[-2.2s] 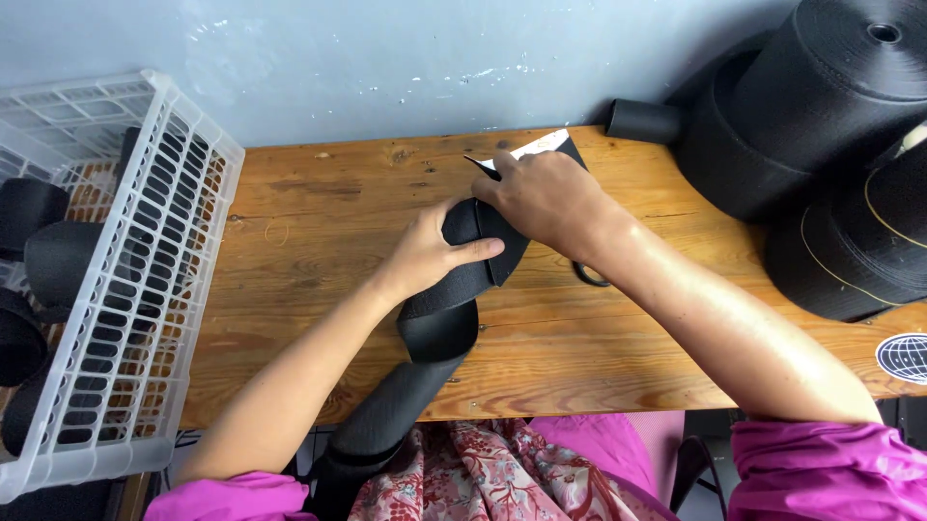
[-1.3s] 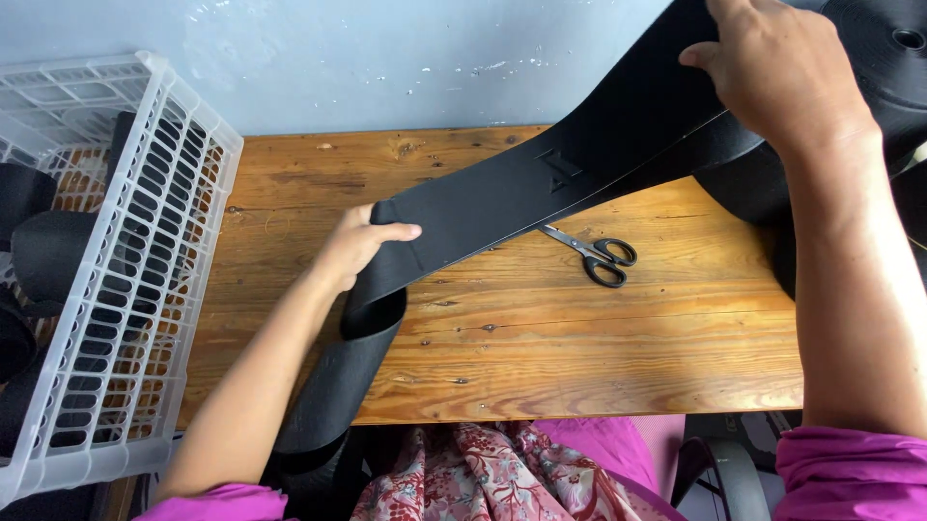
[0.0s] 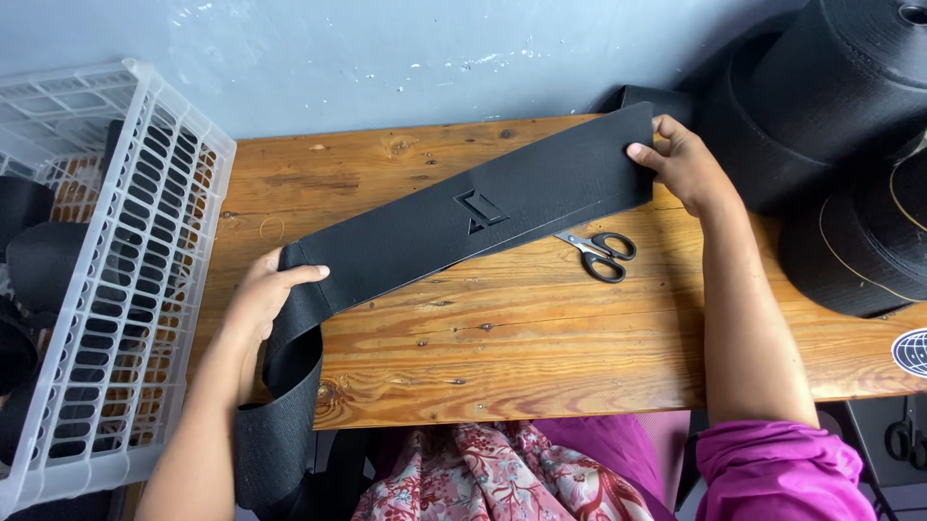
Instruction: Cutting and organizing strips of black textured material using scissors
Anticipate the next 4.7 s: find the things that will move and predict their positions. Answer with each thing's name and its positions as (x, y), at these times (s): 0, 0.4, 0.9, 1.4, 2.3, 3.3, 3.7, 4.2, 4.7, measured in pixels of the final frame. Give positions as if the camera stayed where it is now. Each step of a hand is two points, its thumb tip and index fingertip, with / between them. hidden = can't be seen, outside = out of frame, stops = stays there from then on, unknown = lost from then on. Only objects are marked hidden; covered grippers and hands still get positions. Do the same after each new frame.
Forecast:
long black textured strip: (293, 355) (292, 353) (292, 350) (297, 353) (306, 349) (302, 352) (310, 348) (334, 352) (335, 352)
black template strip with logo cutout: (479, 211) (484, 222) (486, 215) (492, 216) (506, 221) (502, 219) (506, 209) (530, 212) (528, 212)
left hand: (333, 275)/(324, 248) (335, 274)/(327, 247) (345, 273)/(328, 257) (354, 279)/(341, 259) (356, 271)/(345, 257) (354, 272)/(342, 255) (364, 269)/(353, 252) (380, 272)/(376, 248) (377, 273)/(369, 253)
right hand: (622, 148)/(625, 132) (613, 169)/(620, 136) (624, 156)/(630, 135) (626, 143)/(630, 123) (649, 170)/(647, 159) (641, 163)/(650, 145) (652, 147)/(665, 121) (627, 137)/(615, 108) (682, 190)/(665, 207)

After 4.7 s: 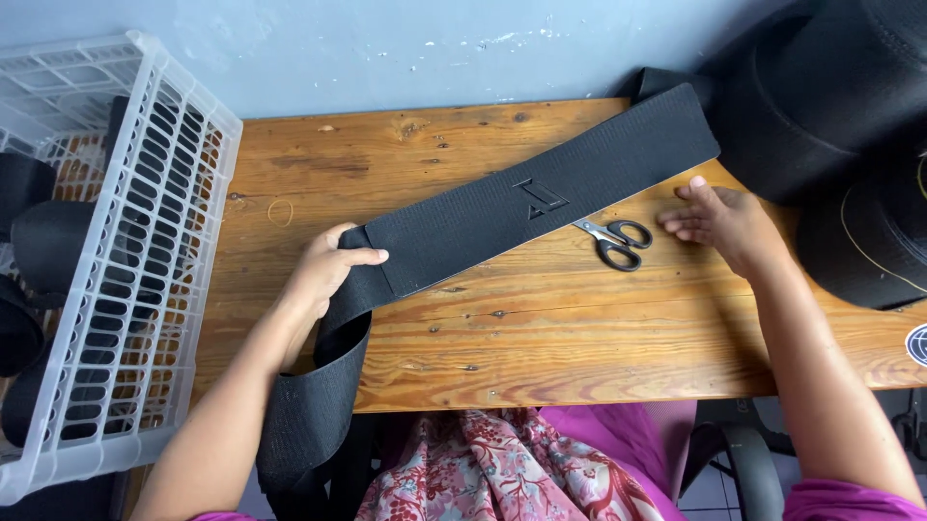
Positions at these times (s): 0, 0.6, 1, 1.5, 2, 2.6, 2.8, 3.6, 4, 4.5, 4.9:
long black textured strip: (342, 336) (349, 333) (415, 298) (418, 301) (417, 305) (415, 320) (418, 322) (425, 325) stops
black template strip with logo cutout: (539, 197) (551, 175) (621, 163) (651, 131) (613, 165) (620, 163) stops
left hand: (385, 257)/(376, 237) (394, 255)/(388, 233) (466, 220)/(461, 197) (470, 221)/(461, 205) (474, 224)/(461, 215) (470, 216)/(463, 210) (463, 215)/(454, 218) (460, 213)/(457, 213) (474, 221)/(466, 217) (479, 221)/(475, 204) (481, 232)/(475, 218)
right hand: (696, 177)/(677, 195) (680, 113)/(707, 110) (698, 79)/(720, 70) (590, 175)/(582, 147) (490, 242)/(470, 211) (507, 253)/(480, 221) (508, 254)/(480, 222) (512, 256)/(483, 225) stops

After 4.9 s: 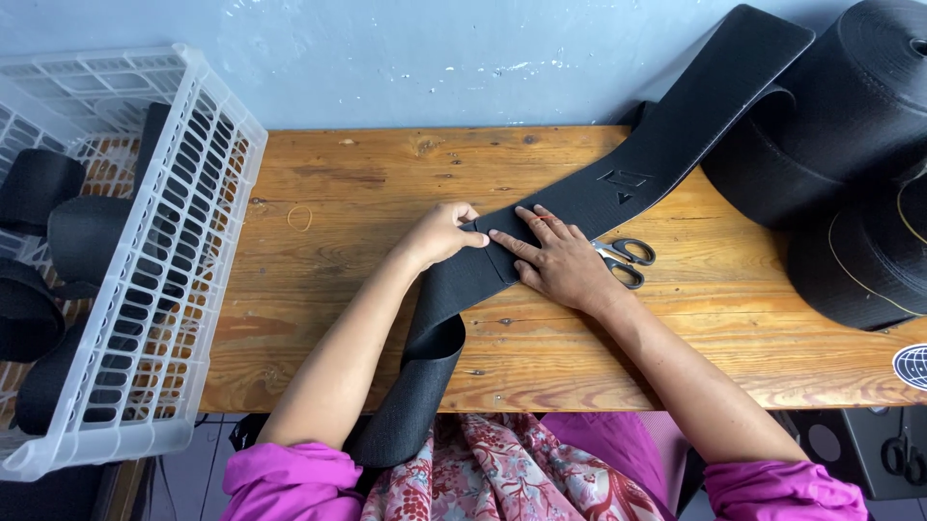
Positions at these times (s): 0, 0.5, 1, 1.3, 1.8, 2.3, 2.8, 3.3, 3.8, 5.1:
black-handled scissors: (614, 255) (614, 255) (614, 255) (614, 255) (614, 255) (614, 255) (614, 255) (620, 265) (620, 273) (565, 377)
right hand: (519, 267)/(495, 237) (502, 240)/(496, 229) (497, 263)/(491, 231) (507, 263)/(497, 235) (512, 273)/(506, 248) (512, 275)/(504, 253) (626, 269)/(635, 251) (665, 270)/(665, 266) (639, 289)/(652, 270) (603, 382)/(571, 433)

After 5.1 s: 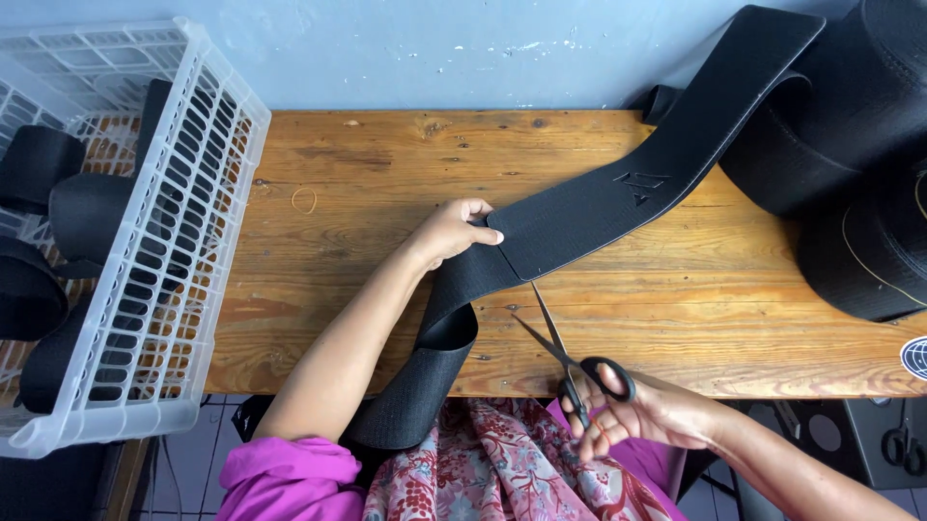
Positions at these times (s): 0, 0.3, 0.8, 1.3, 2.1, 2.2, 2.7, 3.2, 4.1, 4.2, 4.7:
long black textured strip: (448, 327) (448, 329) (452, 338) (453, 339) (464, 343) stops
black-handled scissors: (569, 365) (551, 315) (548, 311) (550, 312) (557, 314) (557, 314) (553, 316) (552, 320) stops
left hand: (499, 240)/(500, 227) (506, 243)/(507, 224) (513, 249)/(513, 229) (513, 250)/(513, 230) (513, 246)/(511, 233) stops
right hand: (607, 370)/(574, 420) (579, 317)/(546, 368) (569, 323)/(556, 359) (568, 322)/(560, 355) (572, 329)/(571, 359) (574, 331)/(574, 360) (566, 332)/(568, 365) (562, 338)/(567, 363) (555, 334)/(559, 361) stops

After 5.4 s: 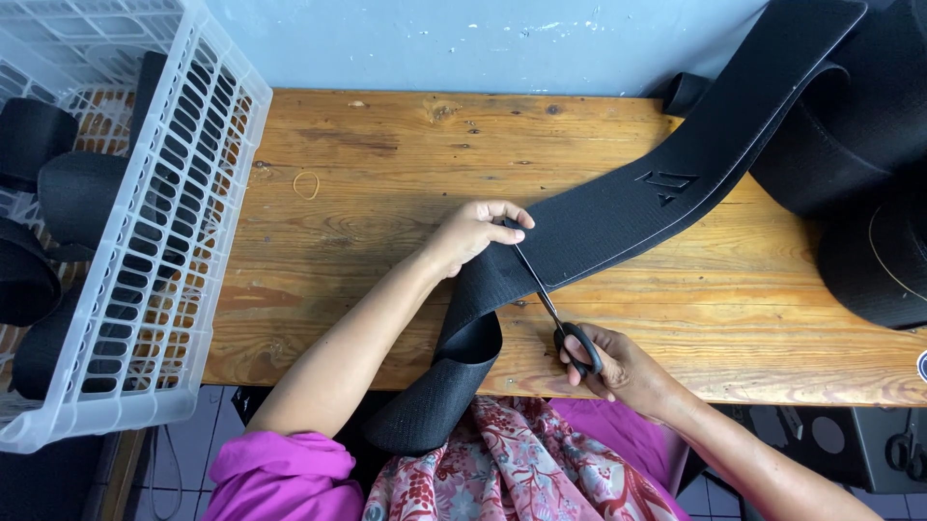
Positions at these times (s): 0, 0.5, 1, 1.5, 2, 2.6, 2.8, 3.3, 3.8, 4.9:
long black textured strip: (469, 336) (463, 333) (459, 332) (460, 330) (458, 328) (456, 328) (455, 327) (454, 326) (449, 319) (441, 308)
black-handled scissors: (558, 321) (558, 322) (558, 319) (557, 317) (556, 315) (544, 309) (543, 308) (541, 309) (530, 301) (576, 327)
left hand: (525, 238)/(532, 221) (504, 250)/(532, 231) (504, 245)/(533, 227) (511, 231)/(536, 210) (509, 231)/(539, 221) (509, 231)/(540, 224) (504, 229)/(539, 224) (504, 229)/(537, 226) (499, 221)/(529, 221) (489, 208)/(510, 212)
right hand: (563, 335)/(568, 362) (564, 335)/(567, 362) (561, 332)/(564, 360) (563, 330)/(562, 358) (561, 328)/(560, 356) (552, 318)/(544, 348) (550, 317)/(542, 346) (547, 318)/(539, 347) (539, 309)/(531, 340) (596, 342)/(598, 359)

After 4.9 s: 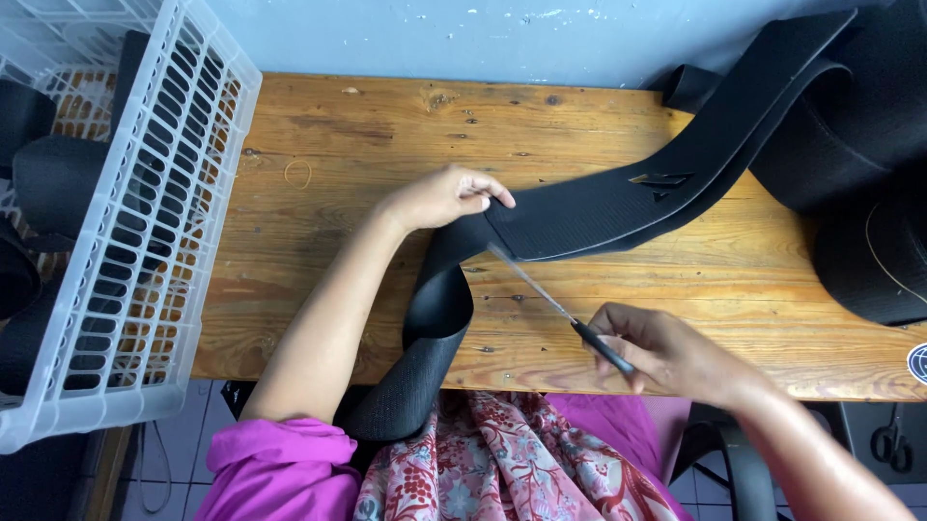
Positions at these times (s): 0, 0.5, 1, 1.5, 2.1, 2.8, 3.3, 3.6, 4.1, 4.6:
long black textured strip: (439, 304) (418, 304) (418, 306) (416, 303) (410, 301) (381, 289) (401, 300) (401, 300) (400, 310) (401, 315)
black template strip with logo cutout: (662, 184) (680, 151) (640, 191) (636, 199) (678, 162) (588, 212) (668, 246) (637, 249) (650, 256) (650, 258)
black-handled scissors: (577, 324) (624, 169) (563, 182) (562, 181) (587, 159) (665, 218) (595, 225) (545, 226) (571, 233) (576, 238)
left hand: (489, 202)/(511, 207) (469, 208)/(494, 208) (467, 206)/(481, 199) (469, 213)/(478, 203) (459, 214)/(470, 207) (420, 202)/(439, 188) (458, 219)/(476, 205) (464, 216)/(478, 205) (467, 229)/(484, 216) (466, 235)/(484, 228)
right hand: (598, 340)/(599, 357) (592, 186)/(622, 148) (555, 201)/(579, 177) (551, 201)/(577, 180) (604, 181)/(611, 146) (690, 247)/(703, 214) (594, 254)/(607, 207) (560, 252)/(566, 217) (574, 256)/(580, 224) (570, 262)/(586, 237)

